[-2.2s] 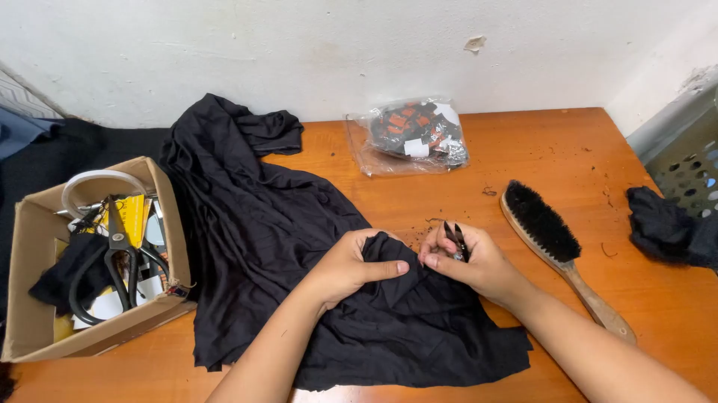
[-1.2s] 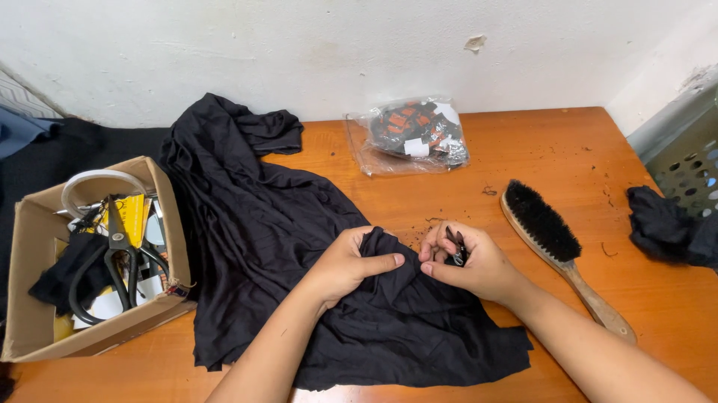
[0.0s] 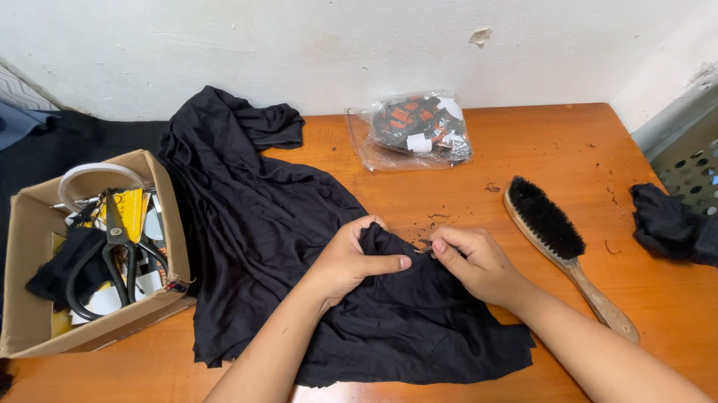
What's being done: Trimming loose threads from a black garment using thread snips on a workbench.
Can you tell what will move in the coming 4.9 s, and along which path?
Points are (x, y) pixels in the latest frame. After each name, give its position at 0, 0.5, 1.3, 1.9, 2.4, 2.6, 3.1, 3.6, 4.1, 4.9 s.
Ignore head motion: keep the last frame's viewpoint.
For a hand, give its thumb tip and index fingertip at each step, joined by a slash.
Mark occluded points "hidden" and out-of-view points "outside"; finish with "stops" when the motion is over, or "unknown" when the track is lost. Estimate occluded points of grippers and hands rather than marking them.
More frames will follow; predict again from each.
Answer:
left hand: (408, 262)/(388, 249) (405, 254)/(384, 247) (405, 255)/(383, 247) (405, 259)/(384, 251) (407, 259)/(386, 253) (408, 261)/(387, 254) (412, 262)/(390, 256) (408, 262)/(388, 258) (415, 262)/(398, 257) (413, 251)/(408, 247)
right hand: (434, 232)/(445, 268) (432, 234)/(450, 273) (431, 234)/(448, 271) (431, 236)/(447, 270) (430, 234)/(452, 271) (430, 234)/(451, 272) (430, 236)/(449, 271) (429, 236)/(457, 272) (422, 266)/(424, 249) (444, 232)/(423, 248)

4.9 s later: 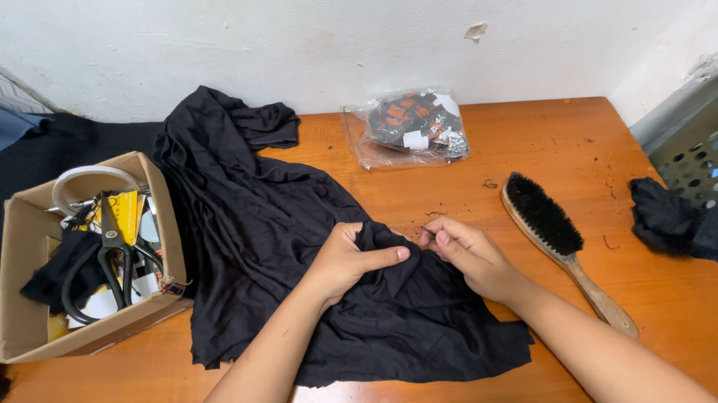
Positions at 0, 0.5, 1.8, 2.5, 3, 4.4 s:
right hand: (442, 230)/(421, 246) (426, 245)/(421, 235) (422, 245)/(423, 249) (419, 246)/(420, 249) stops

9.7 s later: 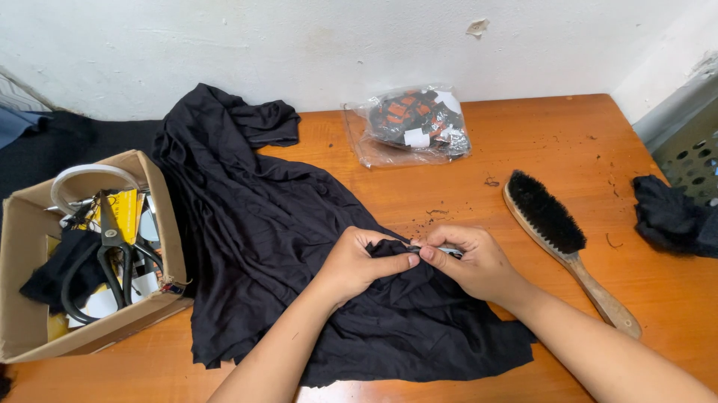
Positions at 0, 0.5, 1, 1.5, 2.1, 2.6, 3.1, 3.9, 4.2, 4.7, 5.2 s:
small thread snips: (438, 250) (439, 249) (438, 249) (446, 245) (447, 238) (444, 239) (441, 243) stops
left hand: (423, 257)/(421, 247) (422, 259)/(420, 250) (423, 259)/(420, 252) (422, 259)/(419, 250) (402, 237)/(401, 233) (415, 238)/(412, 235) (412, 243)/(409, 239) (413, 244)/(411, 237) (415, 246)/(413, 239) stops
right hand: (418, 245)/(426, 259) (417, 242)/(427, 257) (414, 243)/(422, 256) (419, 259)/(420, 234) (424, 245)/(425, 242) (428, 235)/(417, 227) (423, 242)/(412, 234) stops

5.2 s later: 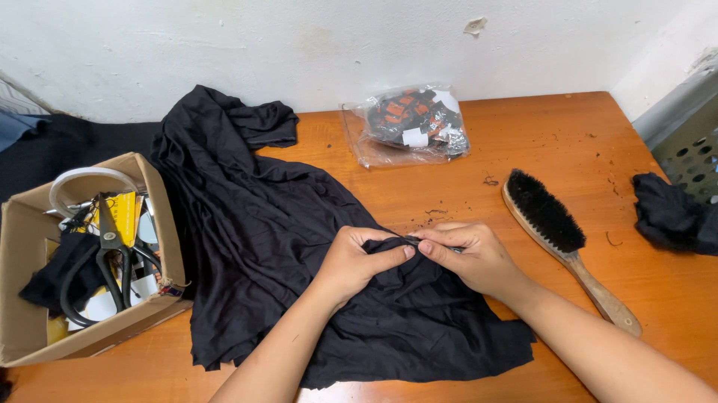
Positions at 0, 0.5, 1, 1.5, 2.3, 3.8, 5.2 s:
right hand: (419, 242)/(407, 235) (423, 241)/(409, 235) (420, 244)/(406, 237) (420, 246)/(406, 238) (416, 258)/(411, 230) (419, 246)/(418, 238) (420, 248)/(425, 239)

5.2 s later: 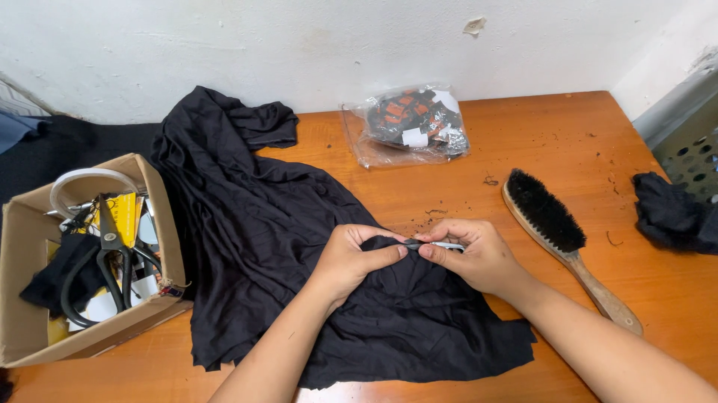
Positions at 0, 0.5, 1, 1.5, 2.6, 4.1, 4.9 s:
left hand: (407, 251)/(407, 239) (406, 250)/(406, 240) (407, 250)/(407, 240) (405, 250)/(407, 240) (405, 247)/(409, 239) (409, 249)/(413, 241) (404, 248)/(405, 223)

